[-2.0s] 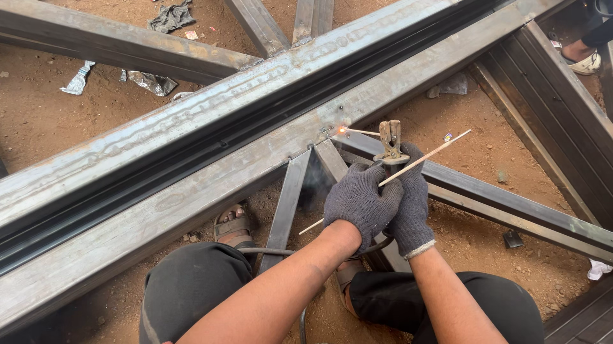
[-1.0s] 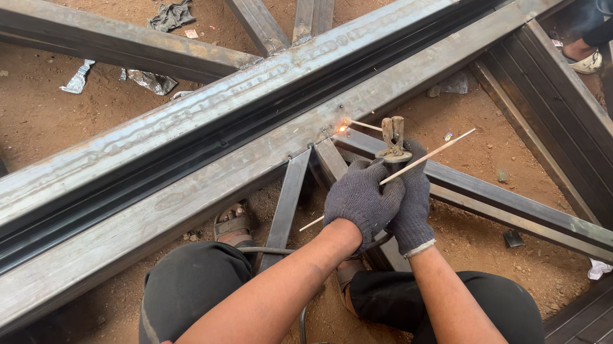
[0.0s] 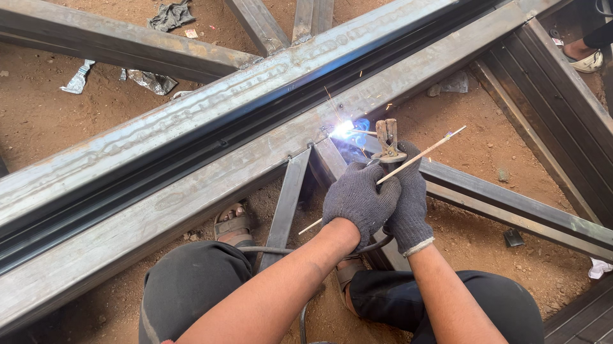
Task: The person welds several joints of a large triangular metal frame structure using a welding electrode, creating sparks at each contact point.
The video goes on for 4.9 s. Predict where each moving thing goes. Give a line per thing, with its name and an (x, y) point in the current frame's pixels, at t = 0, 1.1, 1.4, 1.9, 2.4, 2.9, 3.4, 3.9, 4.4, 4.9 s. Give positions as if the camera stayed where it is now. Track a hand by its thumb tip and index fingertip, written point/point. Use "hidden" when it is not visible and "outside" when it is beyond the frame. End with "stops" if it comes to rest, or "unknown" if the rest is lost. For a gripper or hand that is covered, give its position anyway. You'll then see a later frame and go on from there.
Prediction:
right hand: (384, 163)/(394, 150) (382, 167)/(390, 153) (404, 157)/(399, 147) (386, 162)/(393, 148) (381, 167)/(386, 157) (385, 159)/(390, 151) (385, 162)/(386, 156) (403, 156)/(396, 150) (389, 160)/(391, 150) (383, 165)/(391, 151)

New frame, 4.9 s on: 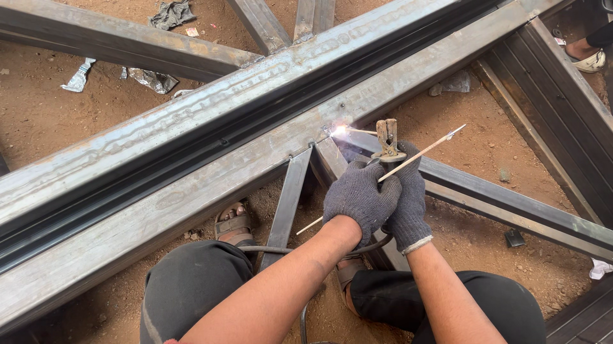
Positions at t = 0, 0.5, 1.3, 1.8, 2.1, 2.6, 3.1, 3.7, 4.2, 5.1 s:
right hand: (384, 165)/(392, 151) (390, 160)/(392, 151) (389, 160)/(389, 150) (386, 161)/(394, 149) (394, 156)/(384, 153) (395, 159)/(392, 147) (391, 157)/(389, 152) (391, 158)/(386, 150) (395, 157)/(392, 152) (389, 159)/(386, 150)

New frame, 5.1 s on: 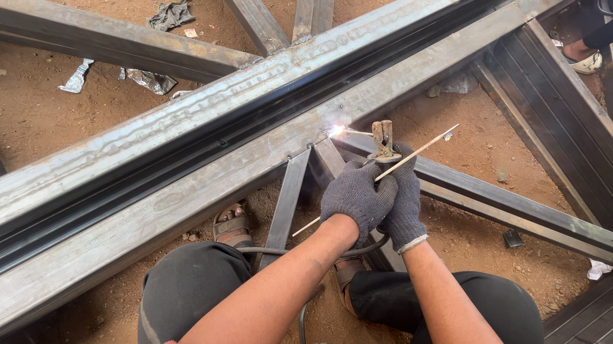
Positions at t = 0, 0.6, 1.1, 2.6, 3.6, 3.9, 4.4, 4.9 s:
right hand: (387, 160)/(385, 151) (389, 159)/(385, 153) (374, 167)/(388, 147) (384, 159)/(382, 152) stops

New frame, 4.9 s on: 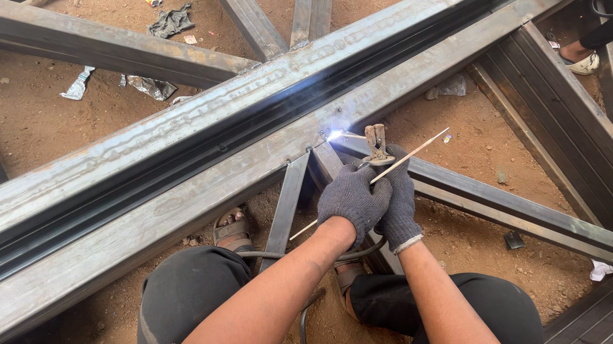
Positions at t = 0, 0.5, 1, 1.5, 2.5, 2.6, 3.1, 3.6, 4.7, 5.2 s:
right hand: (383, 160)/(379, 154) (395, 156)/(388, 149) (379, 162)/(379, 154) (385, 161)/(374, 160) (383, 159)/(376, 154) (385, 159)/(376, 154) (389, 158)/(375, 157) (388, 158)/(378, 154) (384, 160)/(377, 155) (392, 157)/(372, 160)

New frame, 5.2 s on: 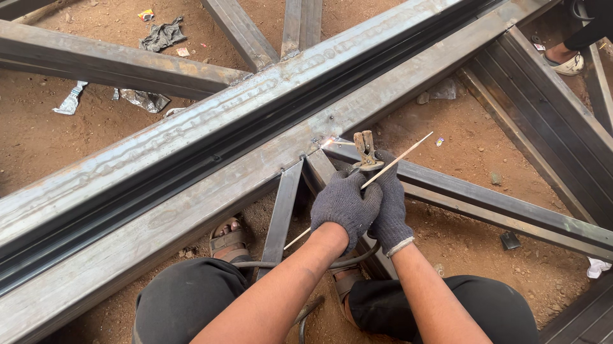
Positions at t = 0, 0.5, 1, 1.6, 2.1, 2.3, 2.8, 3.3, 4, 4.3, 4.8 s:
welding electrode holder with clamped electrode: (369, 164) (360, 165) (346, 159) (333, 153) (351, 161) (367, 163) (368, 165) (366, 165) (363, 166) (368, 164) (377, 149)
long spare welding rod: (360, 189) (348, 195) (335, 184) (310, 180) (340, 190) (357, 188) stops
left hand: (380, 185)/(368, 181) (368, 189)/(361, 179) (351, 185)/(343, 180) (329, 182)/(324, 172) (362, 183)/(355, 176) (380, 180)/(369, 175) (383, 186)/(370, 177) (381, 185)/(370, 179) (380, 182)/(368, 175) (379, 185)/(368, 173) unknown
right hand: (385, 163)/(366, 166) (370, 170)/(361, 163) (371, 152)/(346, 157) (327, 171)/(351, 154) (378, 159)/(348, 165) (391, 161)/(361, 165) (391, 165)/(364, 170) (388, 166)/(362, 172) (383, 166)/(357, 171) (386, 164)/(347, 177) outside

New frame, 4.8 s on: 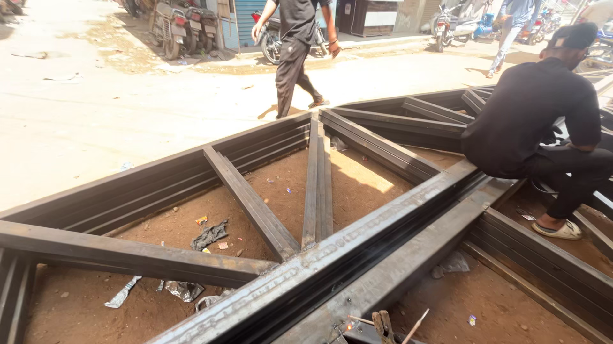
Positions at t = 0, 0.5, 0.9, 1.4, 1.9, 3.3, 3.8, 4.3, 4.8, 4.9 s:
welding electrode holder with clamped electrode: (387, 336) outside outside stops
right hand: (473, 184)/(459, 196) (414, 273)/(402, 279) outside outside outside outside outside outside stops

